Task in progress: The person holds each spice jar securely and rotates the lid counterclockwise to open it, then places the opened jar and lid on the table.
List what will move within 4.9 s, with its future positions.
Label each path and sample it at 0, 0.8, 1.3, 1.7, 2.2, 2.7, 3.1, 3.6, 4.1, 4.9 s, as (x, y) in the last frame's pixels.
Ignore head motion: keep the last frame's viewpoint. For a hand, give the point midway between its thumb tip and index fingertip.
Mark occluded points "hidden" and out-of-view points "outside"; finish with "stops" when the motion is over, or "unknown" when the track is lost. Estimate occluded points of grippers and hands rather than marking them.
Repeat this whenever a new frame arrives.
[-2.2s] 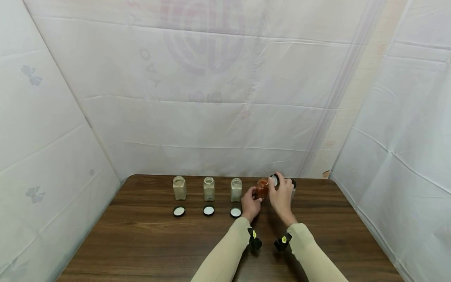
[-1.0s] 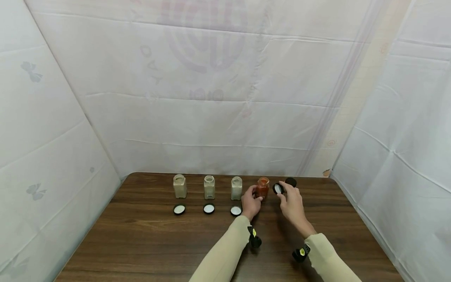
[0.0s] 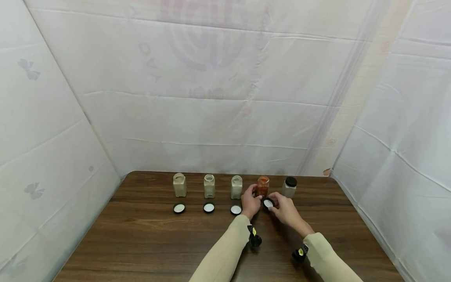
left hand: (254, 192) (255, 191) (255, 191) (255, 191) (255, 191) (254, 191) (254, 191) (255, 190) (256, 188) (260, 184)
right hand: (264, 203) (260, 207) (258, 207) (257, 207) (257, 207) (257, 206) (259, 202) (263, 197) (266, 194) (273, 193)

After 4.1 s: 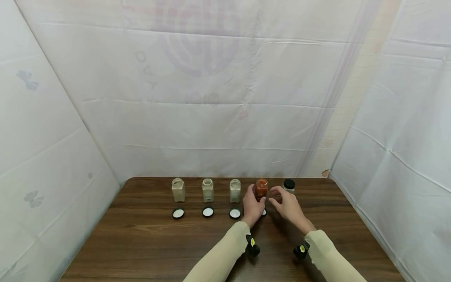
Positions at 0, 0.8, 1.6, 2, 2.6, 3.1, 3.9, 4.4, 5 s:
left hand: (254, 191) (258, 186) (270, 188) (279, 194) stops
right hand: (265, 196) (271, 195) (289, 192) (295, 192) (293, 188) (291, 186) (287, 185) stops

